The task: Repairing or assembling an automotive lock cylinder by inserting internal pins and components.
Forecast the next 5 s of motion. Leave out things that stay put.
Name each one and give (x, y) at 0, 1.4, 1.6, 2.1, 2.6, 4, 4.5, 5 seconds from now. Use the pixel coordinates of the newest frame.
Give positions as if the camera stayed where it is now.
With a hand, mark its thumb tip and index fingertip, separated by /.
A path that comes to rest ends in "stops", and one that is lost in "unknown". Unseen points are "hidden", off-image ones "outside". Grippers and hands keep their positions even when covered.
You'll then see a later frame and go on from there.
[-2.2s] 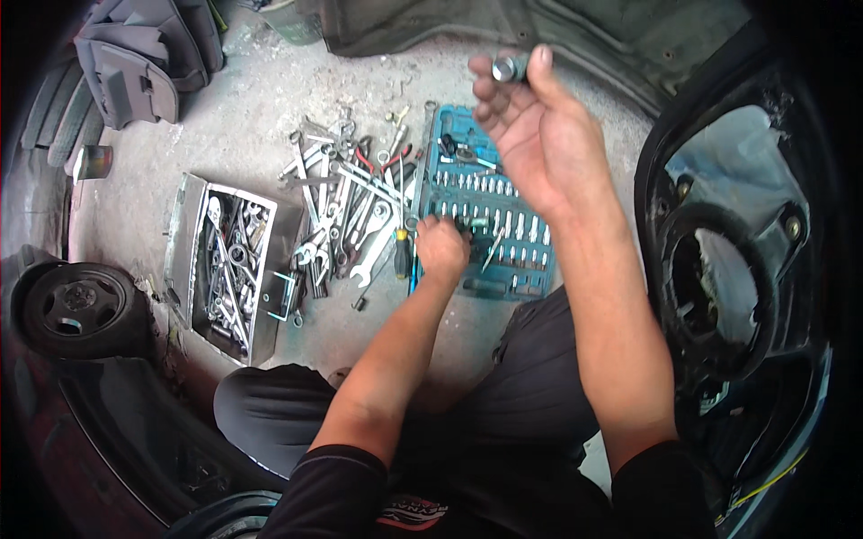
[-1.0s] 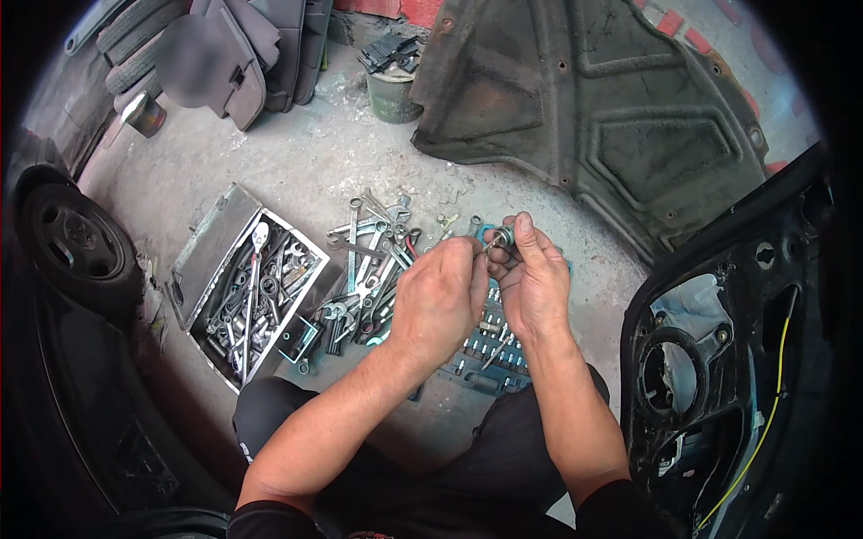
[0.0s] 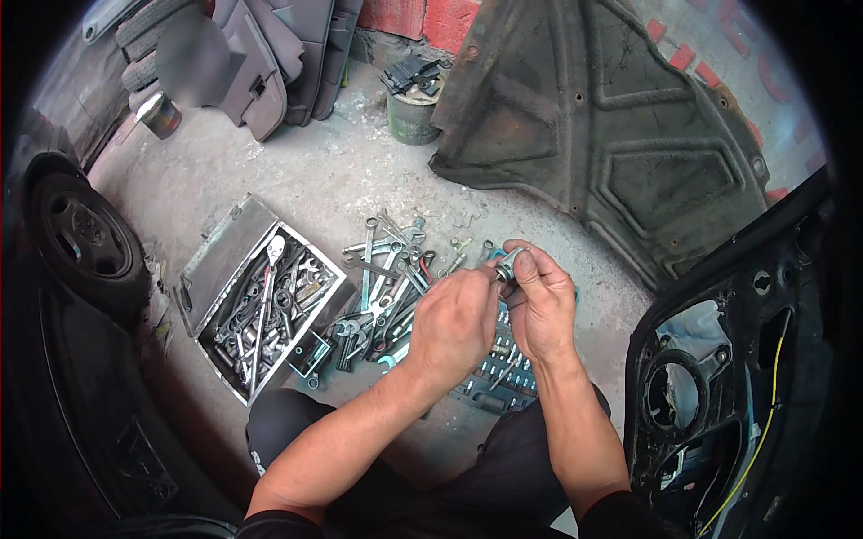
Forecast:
silver lock cylinder: (510, 264) (519, 268) (507, 271) (502, 275) (502, 273) (511, 317) (500, 337) (547, 304)
black-headed key with ring: hidden (482, 304) (484, 296) (482, 300) (480, 304) (484, 325) (472, 343) (468, 328)
left hand: (492, 286)/(488, 279) (495, 306)/(483, 291) (489, 308)/(476, 299) (487, 305)/(475, 307) (489, 308)/(479, 304) (481, 343)/(476, 317) (470, 357)/(455, 344) (464, 347)/(446, 338)
right hand: (520, 254)/(504, 246) (539, 266)/(514, 245) (526, 269)/(503, 250) (518, 270)/(496, 254) (519, 265)/(494, 252) (499, 336)/(494, 306) (488, 356)/(479, 328) (521, 327)/(519, 302)

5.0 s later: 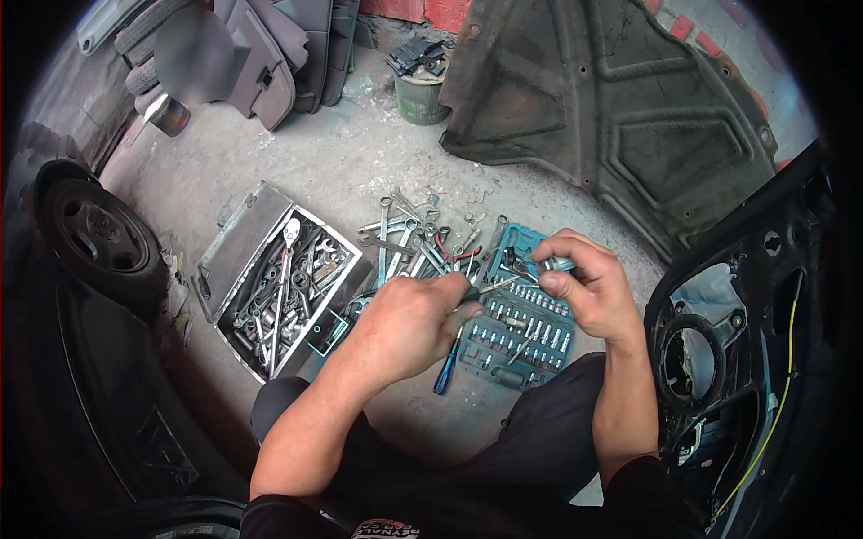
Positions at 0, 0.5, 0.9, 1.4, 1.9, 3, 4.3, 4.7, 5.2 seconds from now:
silver lock cylinder: (557, 265) (536, 278) (511, 302) (560, 264) (533, 279) (523, 289) (518, 302) (512, 304) (540, 280)
black-headed key with ring: (479, 291) (484, 294) (485, 312) (459, 289) (481, 296) hidden hidden (486, 313) (481, 300)
left hand: (475, 310)/(457, 302) (478, 311)/(457, 304) (487, 328)/(465, 315) (452, 309)/(430, 306) (473, 317)/(450, 311) (477, 311)/(487, 281) (492, 328)/(478, 317) (487, 325)/(471, 317) (469, 322)/(450, 313)
right hand: (531, 289)/(528, 264) (518, 298)/(514, 272) (499, 321)/(490, 293) (546, 279)/(542, 254) (514, 299)/(509, 272) (516, 302)/(504, 283) (518, 316)/(501, 292) (505, 324)/(496, 296) (527, 301)/(520, 271)

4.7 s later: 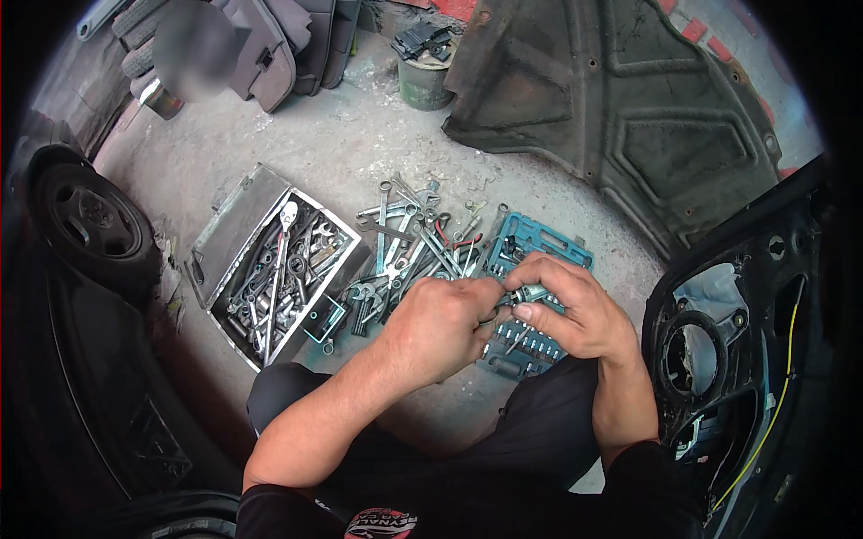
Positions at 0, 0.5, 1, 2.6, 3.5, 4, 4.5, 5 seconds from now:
silver lock cylinder: (527, 294) (556, 271) (545, 276) (546, 274) (547, 280) (539, 277) (551, 286) (548, 295)
black-headed key with ring: (500, 302) (498, 288) (498, 290) (520, 287) (517, 287) (516, 288) (509, 293) (515, 301)
left hand: (500, 314)/(485, 305) (484, 310)/(466, 301) (486, 311)/(459, 306) (493, 301)/(514, 267) (501, 299)/(517, 274) (495, 303)/(510, 279) (517, 304)/(511, 296) (515, 313)/(514, 294)
right hand: (520, 314)/(511, 285) (543, 291)/(536, 261) (531, 296)/(522, 269) (541, 290)/(535, 263) (529, 299)/(519, 260) (526, 312)/(514, 274) (551, 306)/(539, 271) (534, 313)/(527, 284)

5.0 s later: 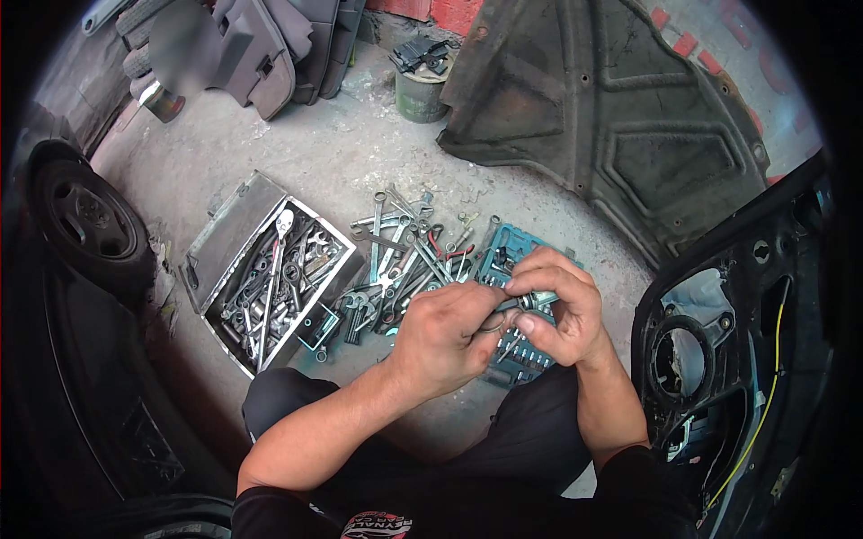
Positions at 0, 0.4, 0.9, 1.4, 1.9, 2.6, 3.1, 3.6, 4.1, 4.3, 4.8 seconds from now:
silver lock cylinder: (538, 299) (569, 284) (565, 260) (604, 211) (511, 307) (493, 297) (452, 251) (488, 234) (481, 232) (494, 237) (490, 237)
black-headed key with ring: (506, 306) (511, 307) (501, 300) (470, 308) (471, 314) (472, 325) (472, 325) (472, 325) (472, 325) hidden hidden
gray-green metal lock housing: (509, 319) (509, 319) (509, 319) (509, 319) hidden hidden (510, 282) (528, 209) (526, 210) (529, 213) (518, 214)
left hand: (506, 317)/(505, 299) (488, 310)/(496, 297) (499, 304)/(490, 296) (479, 315)/(475, 317) (512, 306)/(508, 295) (484, 316)/(486, 283) (449, 268)/(441, 246) (483, 251)/(472, 217) (480, 251)/(465, 222) (492, 257)/(478, 229) (491, 255)/(473, 228)
right hand: (524, 317)/(518, 289) (553, 297)/(549, 277) (582, 269)/(560, 243) (598, 221)/(598, 194) (514, 311)/(515, 292) (501, 327)/(503, 312) (507, 289)/(506, 279) (545, 201)/(533, 198) (543, 196)/(507, 181) (546, 200)/(508, 185) (545, 208)/(525, 179)

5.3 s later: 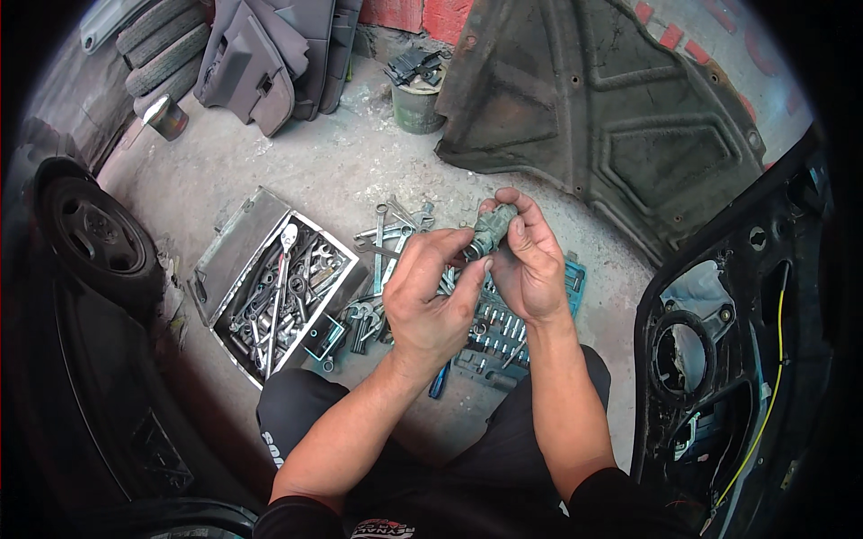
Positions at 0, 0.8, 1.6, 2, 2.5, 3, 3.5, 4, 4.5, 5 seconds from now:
silver lock cylinder: (481, 244) (480, 243) (482, 247) (482, 248) (492, 254) (492, 257) (483, 254) (466, 246) (466, 250) (474, 262)
gray-green metal lock housing: (496, 224) (490, 226) (495, 229) (492, 233) (502, 235) (502, 238) (489, 238) (480, 245) (481, 253) (493, 257)
left hand: (481, 263)/(468, 233) (477, 260)/(467, 238) (484, 260)/(469, 241) (484, 262)/(470, 241) (489, 269)/(480, 252) (491, 271)/(481, 254) (486, 266)/(472, 249) (460, 250)/(459, 248) (469, 259)/(456, 238) (471, 269)/(463, 265)
right hand: (520, 220)/(501, 191) (510, 222)/(492, 196) (520, 216)/(499, 198) (516, 221)/(495, 201) (526, 222)/(506, 197) (525, 223)/(503, 200) (510, 221)/(488, 205) (492, 212)/(474, 227) (491, 212)/(476, 235) (485, 226)/(484, 251)

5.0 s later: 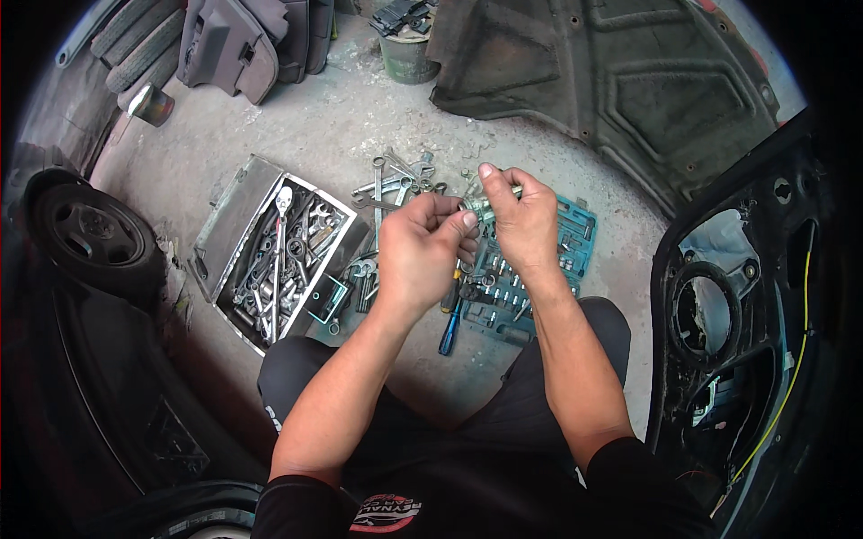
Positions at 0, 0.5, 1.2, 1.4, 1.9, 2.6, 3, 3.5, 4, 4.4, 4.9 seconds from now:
silver lock cylinder: (476, 208) (510, 214) (593, 204) (608, 210) (597, 204) (584, 195) (538, 203) (520, 204) (509, 210) (516, 204) (515, 204)
black-headed key with ring: (476, 284) (476, 284) (476, 284) (476, 284) (490, 280) (509, 230) (518, 226) (504, 219) (494, 241) (509, 226) (504, 228)
gray-green metal lock housing: (496, 201) (504, 196) (595, 194) (610, 200) (601, 194) (593, 181) (551, 185) (528, 186) (512, 195) (524, 188) (521, 189)
left hand: (473, 214)/(464, 211) (502, 236)/(501, 202) (470, 267)/(460, 264) (482, 299)/(480, 286) (495, 283)/(484, 272) (529, 240)/(521, 225) (514, 247)/(495, 254) (501, 230)/(494, 218) (496, 242)/(501, 230) (508, 238)/(502, 215) (507, 234)/(493, 233)
right hand: (485, 168)/(486, 195) (515, 170)/(494, 171) (611, 174)/(593, 176) (624, 178)/(605, 181) (617, 173)/(598, 174) (619, 162)/(600, 161) (587, 156)/(557, 156) (555, 154)/(530, 160) (537, 152)/(517, 165) (553, 151)/(530, 162) (548, 152)/(526, 163)

